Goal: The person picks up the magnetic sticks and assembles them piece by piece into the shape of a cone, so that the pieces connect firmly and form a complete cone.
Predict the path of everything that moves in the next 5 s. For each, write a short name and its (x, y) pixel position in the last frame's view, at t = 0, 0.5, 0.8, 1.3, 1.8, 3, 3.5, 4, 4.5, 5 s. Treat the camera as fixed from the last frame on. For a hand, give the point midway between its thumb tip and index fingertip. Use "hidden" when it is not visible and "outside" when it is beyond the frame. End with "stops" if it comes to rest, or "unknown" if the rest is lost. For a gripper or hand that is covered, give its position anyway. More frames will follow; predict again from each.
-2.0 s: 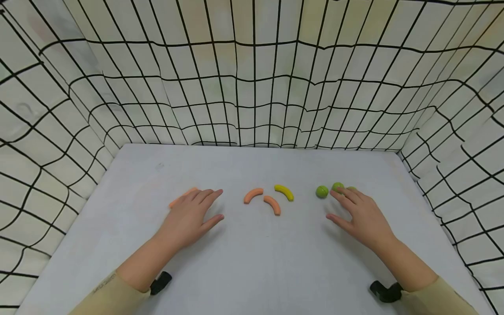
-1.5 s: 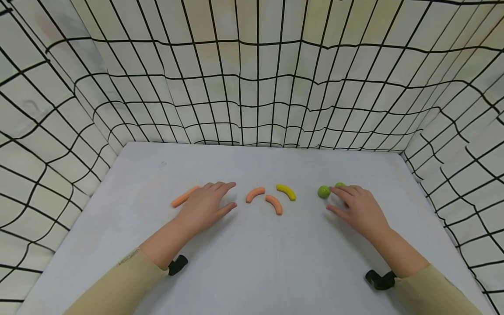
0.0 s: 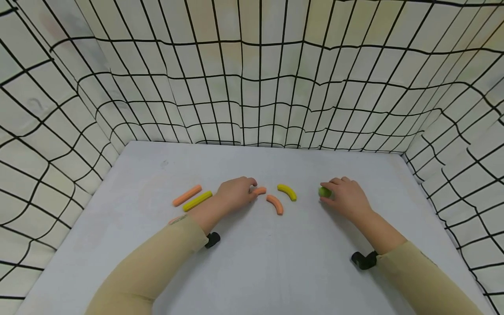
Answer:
curved pink magnetic stick: (257, 192) (258, 191) (258, 191) (258, 194) (255, 202) (259, 219) (260, 222) (260, 223) (259, 226) (257, 232)
green magnetic ball: (324, 192) (325, 192) (324, 192) (323, 193) (318, 197) (286, 221) (277, 221) (275, 222) stops
left hand: (247, 190) (250, 191) (251, 190) (251, 192) (247, 201) (254, 219) (256, 221) (256, 222) stops
right hand: (312, 193) (313, 192) (314, 192) (312, 194) (307, 198) (275, 222) (268, 224) (264, 225) (268, 224) (267, 221)

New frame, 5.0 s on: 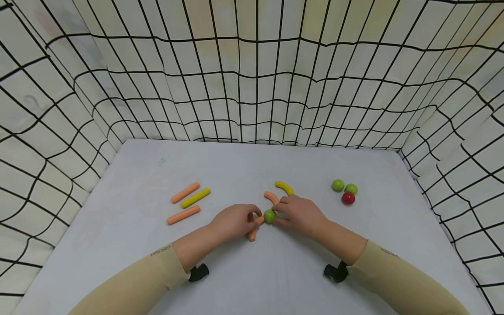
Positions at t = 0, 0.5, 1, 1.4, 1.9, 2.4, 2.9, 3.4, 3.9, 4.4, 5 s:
curved pink magnetic stick: (273, 199) (273, 199) (273, 199) (273, 199) (272, 198) (272, 198) (274, 199) (281, 206) (281, 213) stops
right hand: (265, 218) (261, 216) (265, 213) (267, 202) (260, 197) (260, 198) (264, 201) (270, 208) (270, 214) (268, 213) (273, 215)

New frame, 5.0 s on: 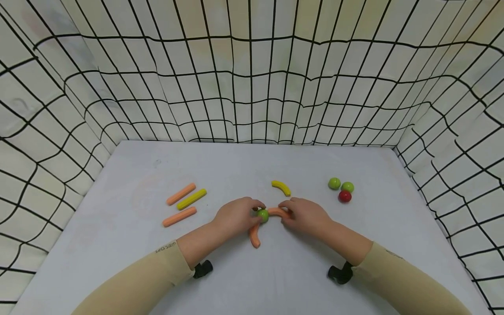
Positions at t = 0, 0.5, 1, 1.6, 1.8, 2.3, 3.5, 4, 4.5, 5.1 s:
curved pink magnetic stick: (254, 234) (254, 234) (255, 235) (261, 241) (263, 242) (271, 244) stops
green magnetic ball: (262, 215) (263, 216) (263, 216) (261, 219) (260, 220) (262, 225) stops
curved pink magnetic stick: (279, 212) (281, 212) (280, 212) (275, 209) (274, 208) (269, 208) stops
left hand: (255, 214) (257, 213) (255, 214) (252, 217) (252, 219) (252, 223) (251, 215) (254, 204) (257, 202) (261, 205)
right hand: (270, 214) (276, 218) (274, 217) (269, 210) (268, 209) (263, 208) (273, 199) (298, 189) (323, 184) (323, 181)

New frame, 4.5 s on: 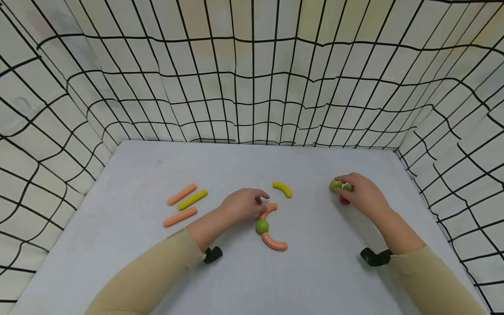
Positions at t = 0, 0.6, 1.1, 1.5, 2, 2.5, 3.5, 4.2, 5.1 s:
green magnetic ball: (335, 186) (335, 185) (335, 185) (335, 185) (327, 186) (304, 200) (281, 207) (281, 206) (275, 204)
right hand: (325, 186) (325, 183) (324, 185) (325, 184) (316, 187) (294, 201) (270, 208) (273, 208) (267, 205)

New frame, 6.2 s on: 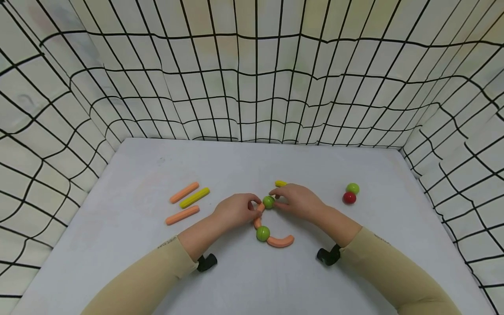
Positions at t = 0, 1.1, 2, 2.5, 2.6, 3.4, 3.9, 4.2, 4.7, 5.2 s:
curved yellow magnetic stick: (282, 185) (285, 186) (285, 188) (288, 193) (289, 195) (287, 200) stops
left hand: (251, 208) (260, 202) stops
right hand: (263, 201) (276, 187) (275, 189) (278, 194) (279, 195) (276, 201) (276, 201) (275, 201) (276, 201) (280, 205)

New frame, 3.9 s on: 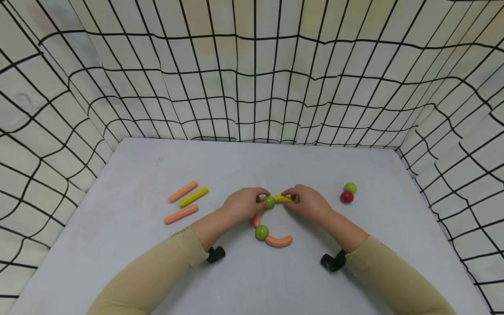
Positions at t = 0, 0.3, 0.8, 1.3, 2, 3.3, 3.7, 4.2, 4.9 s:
curved pink magnetic stick: (280, 242) (280, 242) (280, 242) (280, 242) (280, 242) (297, 233) stops
green magnetic ball: (261, 233) (261, 233) (261, 233) (261, 233) (261, 233) (281, 239) stops
curved pink magnetic stick: (257, 218) (257, 218) (257, 218) (257, 218) (257, 218) (263, 232) stops
green magnetic ball: (269, 202) (268, 202) (268, 202) (269, 202) (267, 203) (260, 212) stops
curved yellow magnetic stick: (284, 199) (284, 199) (284, 199) (285, 200) (284, 200) (270, 198) stops
left hand: (260, 201) (259, 200) (261, 201) (262, 201) (260, 202) (251, 211) (250, 214) (251, 205) (257, 196)
right hand: (274, 200) (273, 200) (274, 201) (279, 204) (279, 204) (265, 197) (263, 198) (266, 196) (303, 182)

